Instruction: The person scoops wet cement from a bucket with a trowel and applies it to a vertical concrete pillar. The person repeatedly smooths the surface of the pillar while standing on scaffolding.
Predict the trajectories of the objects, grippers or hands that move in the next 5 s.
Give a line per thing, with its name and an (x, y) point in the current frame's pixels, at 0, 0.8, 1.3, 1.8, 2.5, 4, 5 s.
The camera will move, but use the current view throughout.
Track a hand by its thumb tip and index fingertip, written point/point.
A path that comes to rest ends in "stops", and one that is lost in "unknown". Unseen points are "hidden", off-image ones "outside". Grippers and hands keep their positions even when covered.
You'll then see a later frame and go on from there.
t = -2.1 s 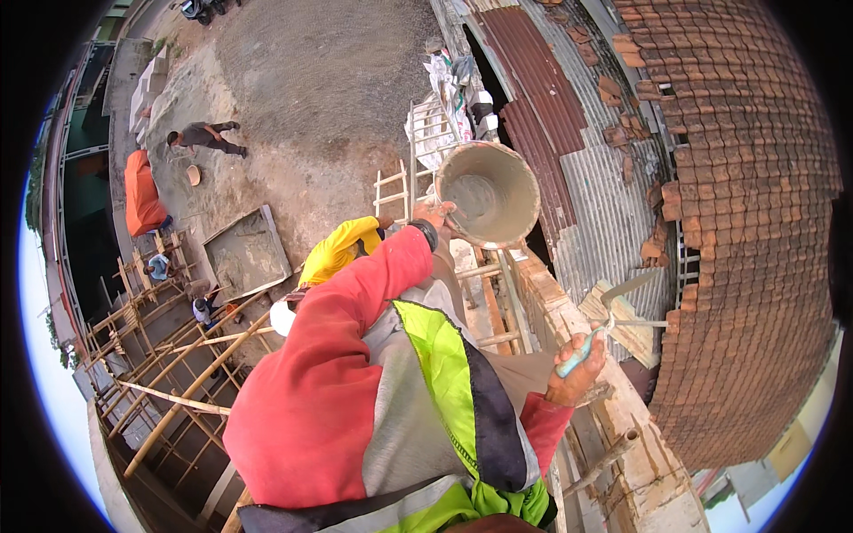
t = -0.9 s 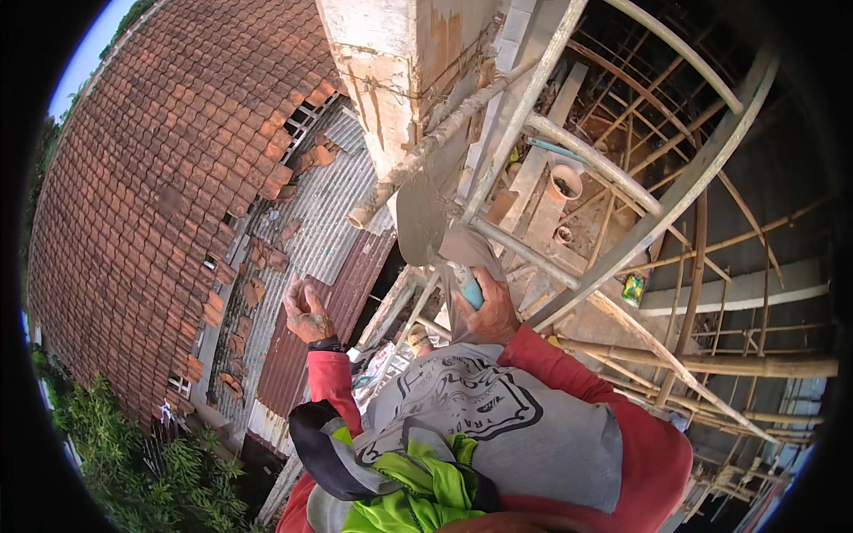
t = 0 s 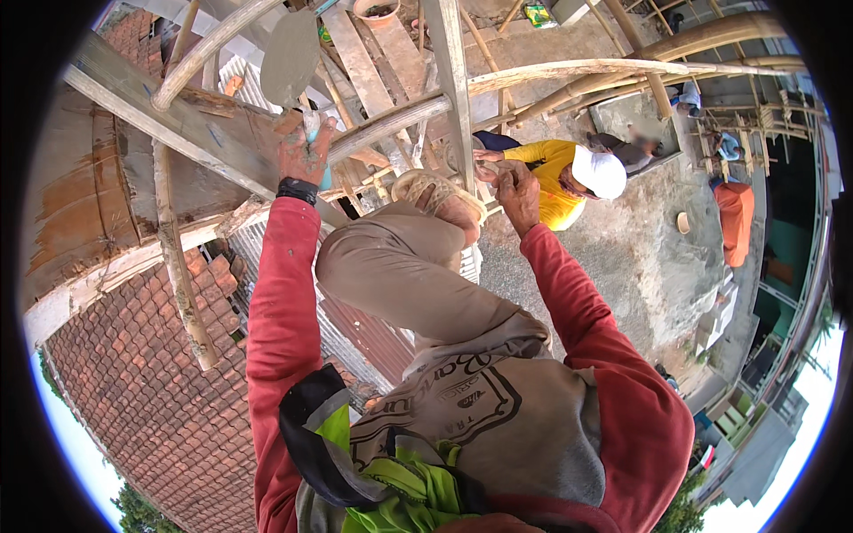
trowel with light blue handle: (297, 83) (289, 101) (279, 110) (308, 106) (165, 233) (167, 139) (404, 110)
bucket of wet cement: hidden (484, 158) (518, 175) (519, 189) (532, 211) (283, 162) (303, 131)
left hand: (328, 125)/(324, 120) (307, 149)/(312, 131) (307, 145)/(310, 139) (332, 154)/(329, 144) (242, 278)/(234, 262) (199, 125)/(213, 114) (243, 148)/(245, 167)
right hand: (504, 175)/(500, 166) (489, 207)/(487, 211) (510, 187)/(518, 188) (531, 187)/(531, 188) (586, 156)/(648, 186) (187, 129)/(195, 78) (462, 86)/(453, 51)

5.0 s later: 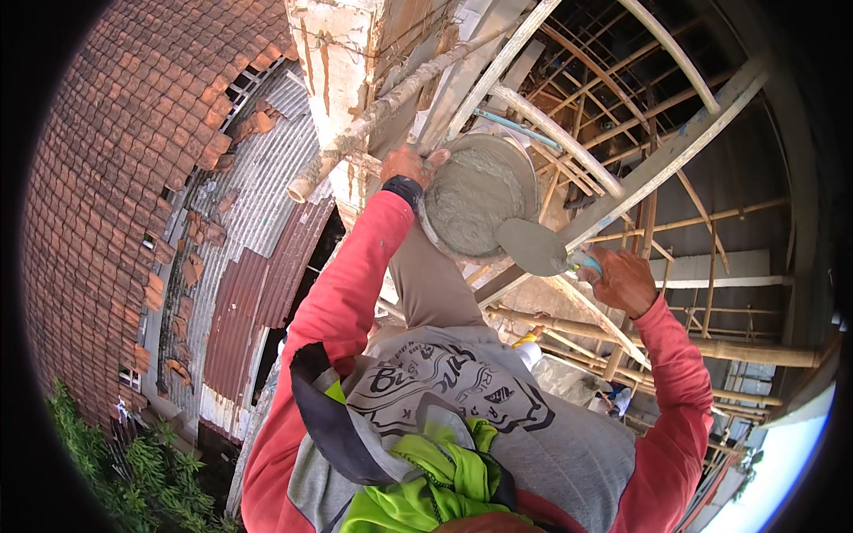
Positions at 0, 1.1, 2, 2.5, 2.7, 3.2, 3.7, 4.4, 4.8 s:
trowel with light blue handle: (550, 255) (523, 213) hidden outside (545, 144) (499, 197) (525, 212) (522, 159) outside
left hand: (449, 156)/(419, 157) (348, 167)/(321, 153) (350, 163)/(327, 152) (353, 161)/(330, 153) (357, 162)/(332, 154) (348, 161)/(322, 153) (348, 165)/(324, 149) (274, 306)/(276, 299) (273, 322)/(278, 320)
right hand: (583, 272)/(590, 257) (560, 237)/(564, 224) outside outside (586, 186)/(589, 172) (527, 217)/(531, 207) (552, 231)/(557, 214) (570, 194)/(571, 176) (466, 20)/outside

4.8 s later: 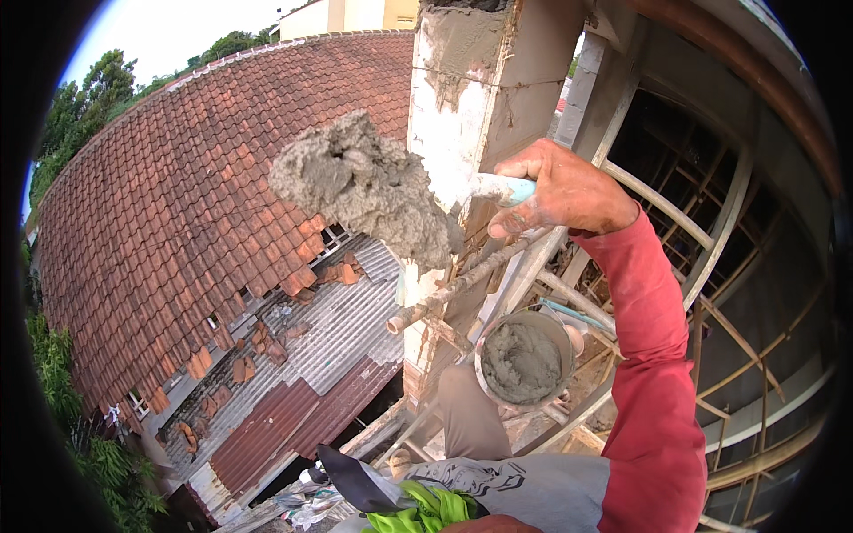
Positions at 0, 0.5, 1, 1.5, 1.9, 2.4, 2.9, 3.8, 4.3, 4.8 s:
trowel with light blue handle: (413, 203) (541, 77) (582, 356) (553, 382) (546, 355) (564, 343) (386, 101) (556, 341) (554, 380) (548, 328)
left hand: (325, 428)/(329, 430) (325, 417)/(329, 420) (336, 465)/(340, 468) (336, 473)/(340, 475) (339, 470)/(343, 472) (336, 444)/(340, 445) (332, 420)/(335, 420) (339, 455)/(341, 454) (340, 464)/(342, 462) (344, 434)/(346, 432)
right hand: (501, 234)/(503, 215) (541, 134)/(544, 135) (616, 359)/(617, 358) (574, 392)/(576, 381) (570, 383)/(572, 374) (587, 372)/(594, 360) (454, 158)/(456, 149) (575, 351)/(578, 348) (573, 397)/(576, 387) (586, 354)/(589, 340)

